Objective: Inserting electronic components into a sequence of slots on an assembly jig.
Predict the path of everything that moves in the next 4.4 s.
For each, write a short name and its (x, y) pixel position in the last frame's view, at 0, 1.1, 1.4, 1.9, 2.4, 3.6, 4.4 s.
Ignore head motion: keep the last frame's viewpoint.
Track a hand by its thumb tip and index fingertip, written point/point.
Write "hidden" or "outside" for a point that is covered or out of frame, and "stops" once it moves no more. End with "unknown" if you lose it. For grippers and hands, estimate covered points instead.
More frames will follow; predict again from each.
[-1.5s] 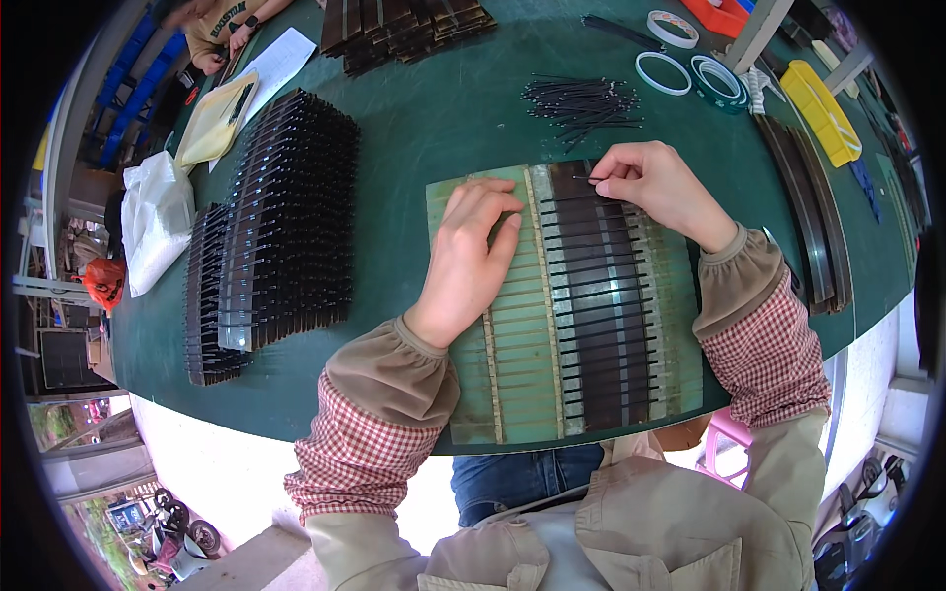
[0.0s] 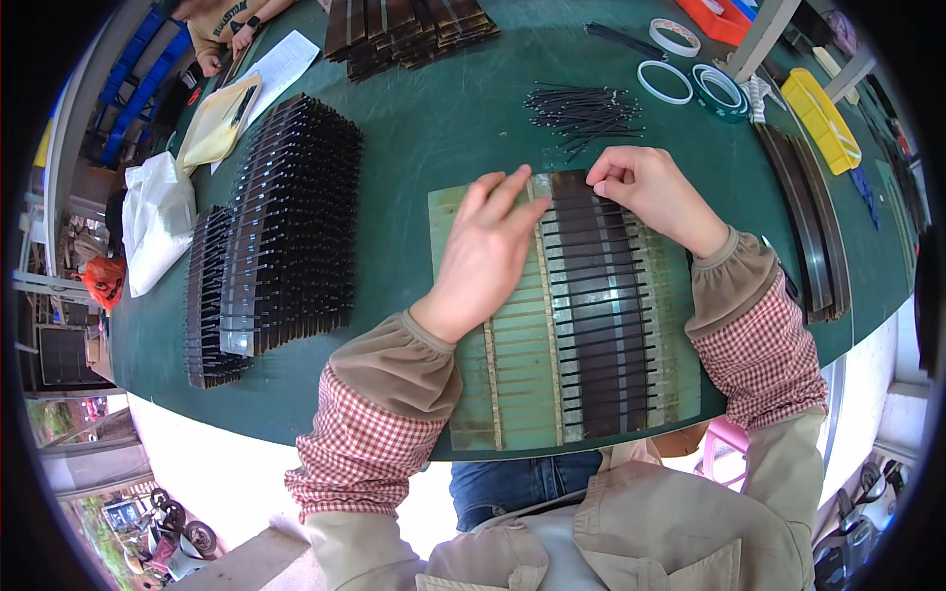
thin black wire component: hidden hidden hidden hidden (580, 119) (576, 183) hidden
right hand: (600, 188)/(597, 181) (627, 250)/(631, 243) (632, 239)/(636, 233) (607, 131)/(607, 121) (601, 118)/(600, 114) (598, 184)/(593, 170) (695, 162)/(693, 154)

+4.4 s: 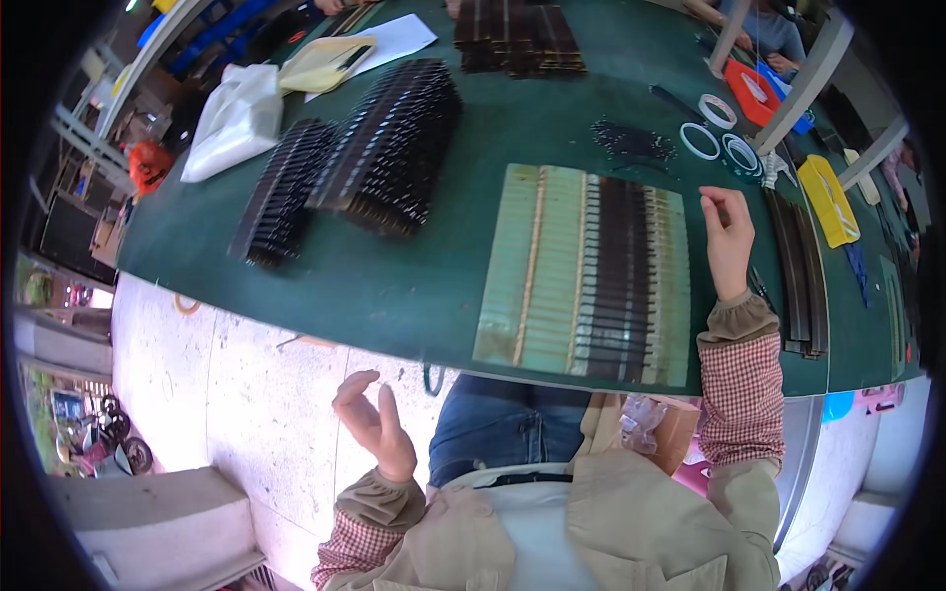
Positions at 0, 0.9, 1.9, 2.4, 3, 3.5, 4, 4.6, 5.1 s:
green tape roll: (433, 377) (448, 398) (559, 408) (577, 429) (568, 418) (569, 420) (574, 434) stops
left hand: (391, 388)/(364, 368) (422, 371)/(427, 368) (561, 402)/(560, 397) (575, 480)/(587, 463) (569, 481)/(580, 464) (575, 482)/(587, 466) stops
right hand: (705, 196)/(705, 191) (709, 212)/(706, 206) (596, 359)/(596, 351) (618, 172)/(616, 171) (603, 179)/(604, 176) (622, 205)/(604, 193) (631, 220)/(606, 197) (631, 233)/(610, 209) (627, 257)/(603, 232)

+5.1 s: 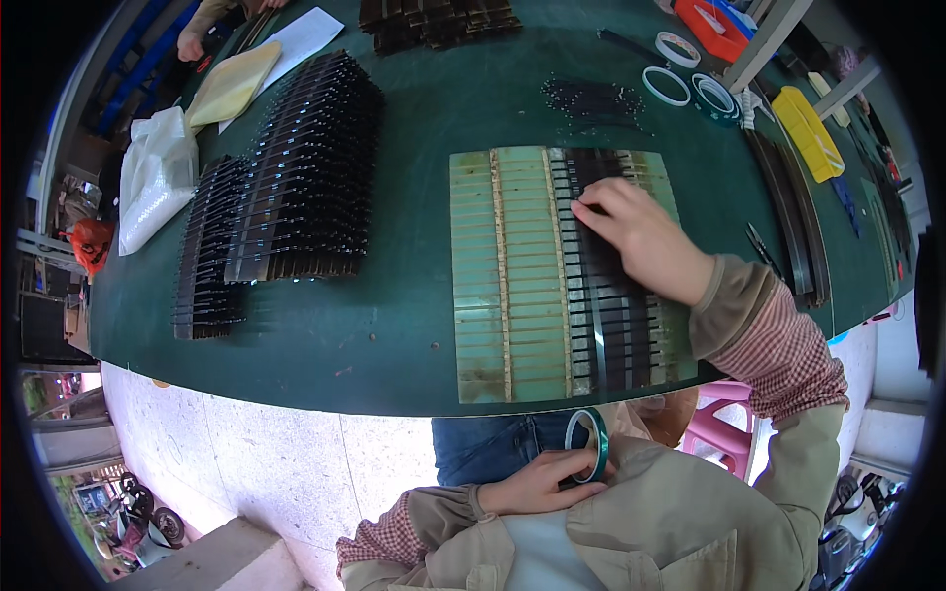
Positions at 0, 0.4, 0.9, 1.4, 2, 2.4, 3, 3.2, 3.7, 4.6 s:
right hand: (612, 234)/(580, 210) (622, 234)/(592, 205) (620, 267)/(586, 234) (623, 287)/(585, 254) (620, 315)/(585, 279) (624, 328)/(589, 294) (622, 354)/(593, 314) (631, 357)/(605, 311) (630, 383)/(598, 339) (627, 411)/(596, 384)

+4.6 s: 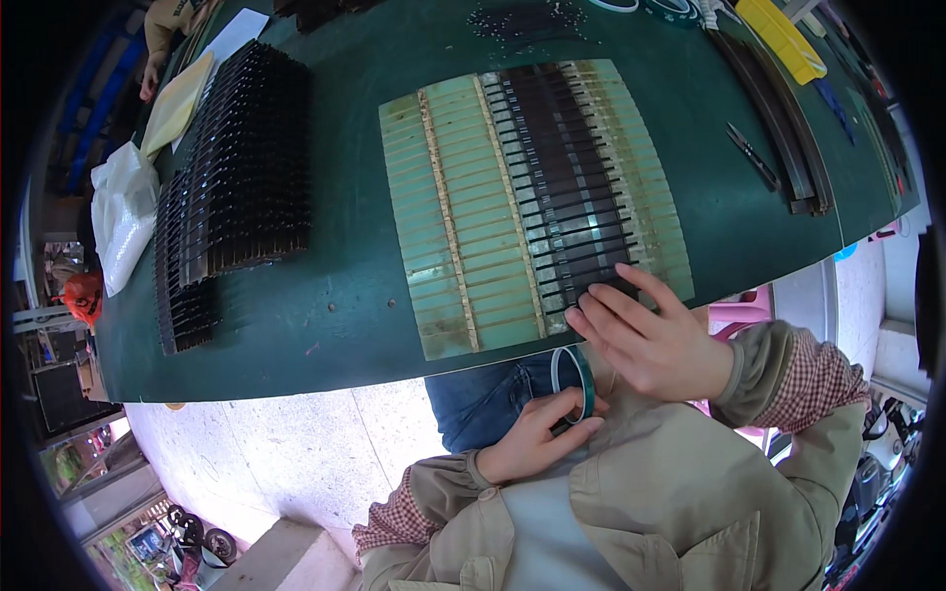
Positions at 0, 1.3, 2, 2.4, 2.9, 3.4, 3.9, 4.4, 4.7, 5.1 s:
green tape roll: (573, 386) (567, 385) (589, 368) (595, 383) (593, 370) (604, 364) (614, 382) (608, 380) (612, 379) (616, 376)
small black thread snips: (754, 155) hidden (686, 255) (603, 310) (740, 205) (760, 210) stops
left hand: (596, 424)/(602, 405) (561, 366)/(565, 399) (570, 357)/(574, 349) (581, 363)/(580, 363) (591, 373)/(586, 372) (600, 374)/(594, 365) (624, 422)/(630, 401) (627, 432)/(632, 408) (632, 431)/(635, 408) (635, 429)/(637, 408)
right hand: (620, 348)/(579, 321) (737, 143)/(740, 108) (691, 238)/(692, 207) (628, 331)/(595, 310) (741, 211)/(743, 183) (634, 284)/(637, 274) (562, 44)/(561, 43) (550, 65)/(549, 61) (552, 69)/(545, 60) (592, 88)/(554, 76)

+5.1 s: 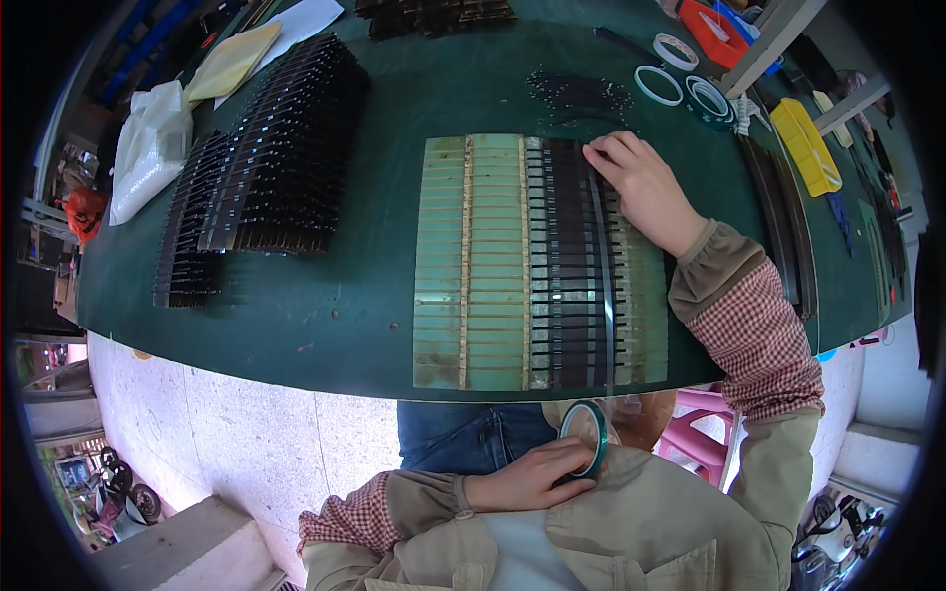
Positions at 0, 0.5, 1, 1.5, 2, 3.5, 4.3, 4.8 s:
right hand: (622, 173)/(592, 154) (626, 195)/(589, 165) (636, 201)/(600, 170) (634, 229)/(591, 199) (645, 235)/(602, 202) (643, 298)/(605, 261) (630, 333)/(604, 291) (638, 354)/(612, 307)

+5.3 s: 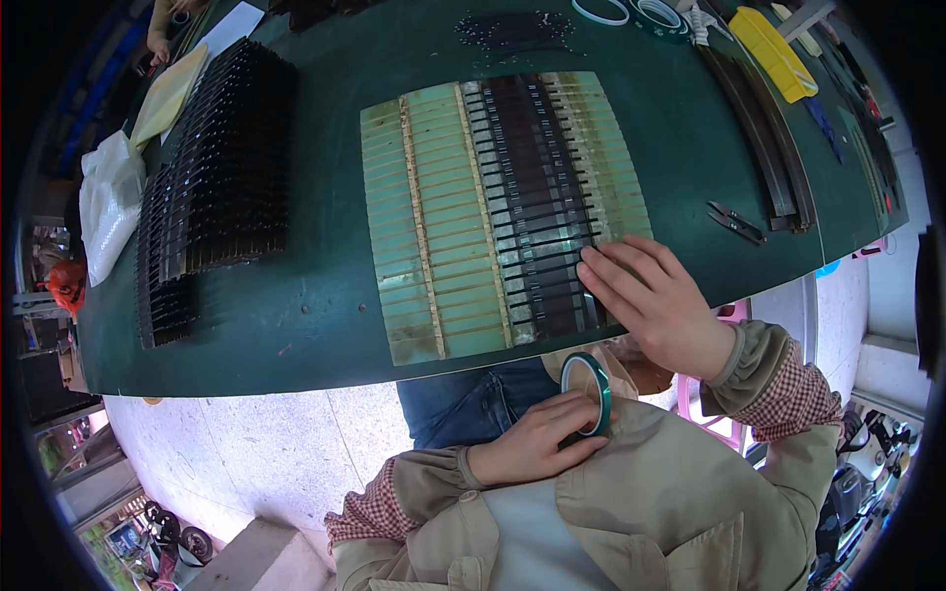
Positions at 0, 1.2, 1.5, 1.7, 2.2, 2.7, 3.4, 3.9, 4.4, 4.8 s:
green tape roll: (585, 394) (579, 390) (577, 375) (585, 383) (576, 384) (580, 391) (584, 396) (582, 395) (431, 423) (376, 392)
small black thread snips: (736, 223) (736, 223) (728, 219) (723, 216) (714, 249) (704, 280) (703, 280) (608, 333) (714, 203) hidden
left hand: (605, 445)/(608, 422) (595, 435)/(599, 414) (586, 398)/(590, 407) (584, 371)/(588, 397) (585, 369)/(582, 355) (589, 366)/(592, 359) (591, 364)/(595, 361) (592, 364)/(594, 364) (426, 394)/(431, 400) (339, 370)/(353, 375)
right hand: (624, 316)/(585, 271) (621, 370)/(590, 349) (700, 251)/(696, 211) (728, 224)/(729, 191) (726, 211)/(723, 209) (725, 197)/(720, 186) (699, 285)/(704, 261) (637, 337)/(610, 319) (726, 221)/(725, 189) (678, 174)/(663, 138)

